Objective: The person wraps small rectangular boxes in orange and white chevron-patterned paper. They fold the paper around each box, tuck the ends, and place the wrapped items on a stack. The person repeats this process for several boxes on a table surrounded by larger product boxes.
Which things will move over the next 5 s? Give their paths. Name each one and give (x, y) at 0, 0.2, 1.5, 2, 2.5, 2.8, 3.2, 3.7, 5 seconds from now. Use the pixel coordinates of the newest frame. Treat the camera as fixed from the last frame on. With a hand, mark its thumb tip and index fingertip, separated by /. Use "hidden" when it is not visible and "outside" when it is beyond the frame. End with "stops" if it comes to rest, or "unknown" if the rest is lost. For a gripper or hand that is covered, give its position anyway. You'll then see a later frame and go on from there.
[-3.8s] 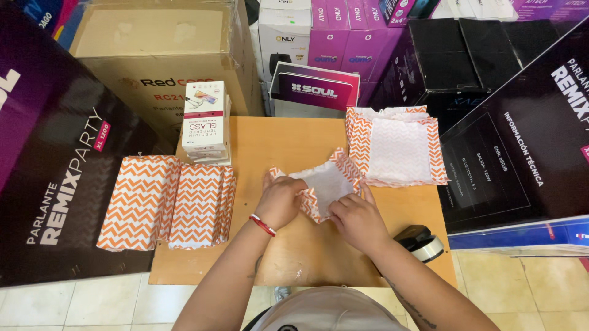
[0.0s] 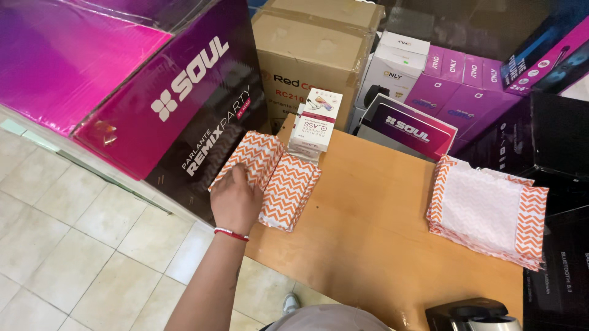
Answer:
orange and white chevron wrapping paper: (247, 161) (257, 149) (389, 210) (406, 214) (421, 220) stops
left hand: (256, 187)/(243, 167) (249, 175)/(237, 165) (373, 214)/(363, 204) (385, 215)/(374, 209) (393, 219)/(383, 211) (394, 218)/(383, 211) (390, 212)/(378, 207) stops

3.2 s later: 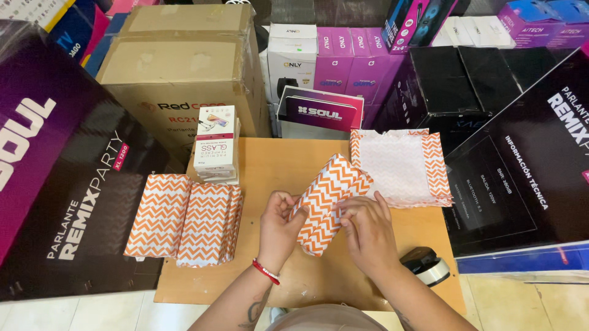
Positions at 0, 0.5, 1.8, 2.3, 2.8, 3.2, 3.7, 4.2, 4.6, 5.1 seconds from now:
orange and white chevron wrapping paper: (329, 202) (328, 202) (331, 205) (319, 197) (328, 211) (326, 203) (337, 202) (336, 211) (328, 214) (326, 215)
white tempered glass box: hidden hidden (328, 233) (322, 202) (335, 219) (335, 209) hidden hidden hidden hidden
left hand: (306, 208)/(293, 207) (309, 210)/(295, 207) (307, 209)/(293, 204) (280, 200)/(272, 199) (291, 212)/(282, 204) (295, 218)/(286, 207) (297, 226)/(299, 227) (294, 227)/(299, 226) (288, 228)/(293, 229) (294, 227)/(295, 229)
right hand: (347, 217)/(347, 221) (336, 213)/(339, 193) (337, 227)/(344, 215) (349, 220)/(348, 211) (374, 202)/(373, 187) (367, 204)/(366, 185) (363, 206)/(367, 192) (364, 215)/(355, 203) (355, 218)/(353, 219) (361, 217)/(358, 220)

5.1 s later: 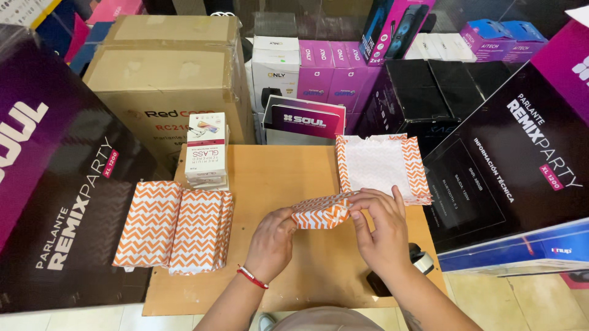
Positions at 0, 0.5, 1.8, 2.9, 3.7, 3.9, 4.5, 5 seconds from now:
orange and white chevron wrapping paper: (322, 212) (327, 209) (332, 226) (310, 220) (299, 224) (303, 230) (309, 235) (313, 235)
white tempered glass box: hidden hidden hidden (321, 208) (304, 214) (308, 218) (324, 221) (326, 220)
left hand: (290, 227)/(291, 228) (292, 227)/(297, 226) (314, 228)/(316, 227) (288, 206)/(290, 208) (257, 223)/(261, 223) (272, 228)/(257, 213) (314, 234)/(318, 226) (316, 235)/(317, 232)
right hand: (357, 211)/(353, 214) (358, 208)/(357, 211) (333, 231)/(330, 217) (321, 233)/(325, 232) (329, 237)/(330, 235) (327, 240)/(329, 239) (332, 243)/(329, 232) (327, 248)/(331, 241)

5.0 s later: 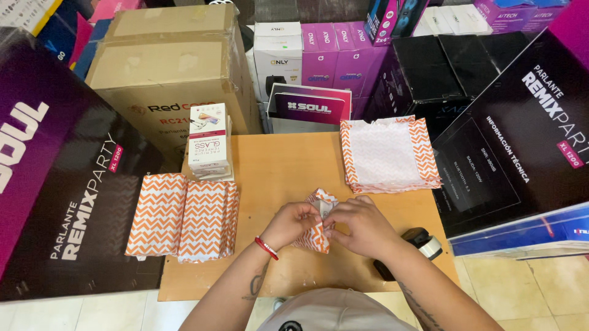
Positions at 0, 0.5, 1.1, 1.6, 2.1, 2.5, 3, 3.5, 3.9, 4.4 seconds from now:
orange and white chevron wrapping paper: (315, 223) (314, 215) (295, 237) (290, 234) (288, 227) (284, 215) (283, 221) (292, 217) (320, 191) (361, 181)
white tempered glass box: (323, 209) (319, 200) (312, 194) (312, 194) (312, 194) (312, 194) (312, 194) hidden hidden hidden
left hand: (318, 223)/(320, 220) (299, 202)/(303, 199) (275, 241)/(277, 249) (264, 243)/(263, 227) (269, 233)/(265, 202) (268, 237)/(269, 194) (263, 246)/(270, 199) (256, 239)/(255, 199) (262, 212)/(249, 191) (298, 184)/(303, 200)
right hand: (327, 236)/(332, 229) (335, 232)/(339, 228) (337, 232)/(336, 228) (335, 242)/(326, 230) (329, 245)/(316, 223) (321, 231)/(317, 209) (311, 238)/(304, 216) (341, 195)/(332, 197) (385, 191)/(377, 195) (428, 182)/(417, 189)

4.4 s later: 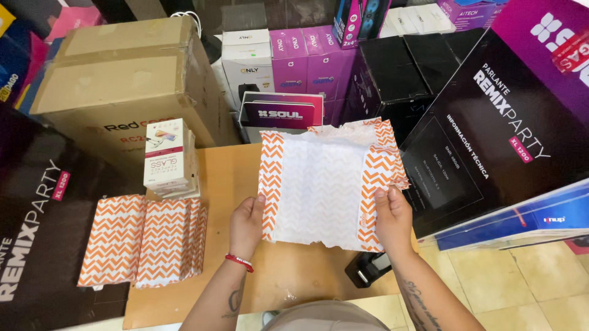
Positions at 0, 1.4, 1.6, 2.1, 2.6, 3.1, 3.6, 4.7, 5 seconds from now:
orange and white chevron wrapping paper: (322, 189) (357, 157) stops
white tempered glass box: hidden (283, 200) (277, 204) (229, 186) (209, 167) stops
orange and white chevron wrapping paper: (166, 241) (166, 241) (166, 241) (166, 241) (166, 241) (166, 241) (166, 241) (205, 231) (258, 235)
left hand: (259, 197)/(265, 213) (288, 196)/(260, 181) (265, 199)/(272, 195) (232, 255)/(240, 261) (230, 260)/(230, 262) (223, 226)/(240, 236) (249, 245)/(258, 231) (198, 242)/(187, 209) (251, 236)/(249, 209)
right hand: (383, 188)/(374, 195) (334, 197)/(332, 179) (294, 218)/(298, 195) (235, 191)/(243, 184) (221, 182)/(224, 172) (224, 242)/(222, 231) (322, 224)/(315, 210) (329, 215)/(325, 206) (295, 234)/(277, 216)

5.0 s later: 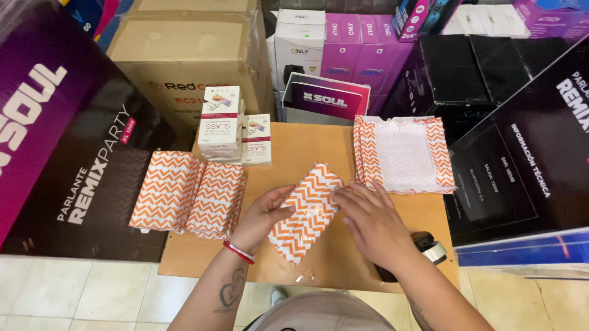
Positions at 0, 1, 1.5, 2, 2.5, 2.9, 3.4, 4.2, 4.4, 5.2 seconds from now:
orange and white chevron wrapping paper: (307, 212) (330, 210) (326, 211) (321, 198) (325, 193) (324, 189) (321, 194) (322, 198) (321, 199) (306, 192)
white tempered glass box: hidden hidden hidden (305, 226) (315, 217) hidden hidden hidden hidden (294, 226)
left hand: (300, 212)/(298, 186) (327, 213)/(328, 187) (322, 209)/(324, 185) (304, 194)/(303, 167) (304, 211)/(304, 183) (305, 213)/(308, 190) (301, 211)/(309, 188) (306, 209)/(306, 184) (307, 208)/(306, 185) (291, 193)/(290, 180)
right hand: (346, 218)/(331, 197) (337, 222)/(343, 213) (335, 221)/(337, 213) (332, 224)/(334, 214) (359, 196)/(351, 173) (339, 199)/(341, 176) (339, 215)/(327, 191) (334, 198)/(337, 184) (340, 194)/(345, 186) (345, 190)/(338, 179)

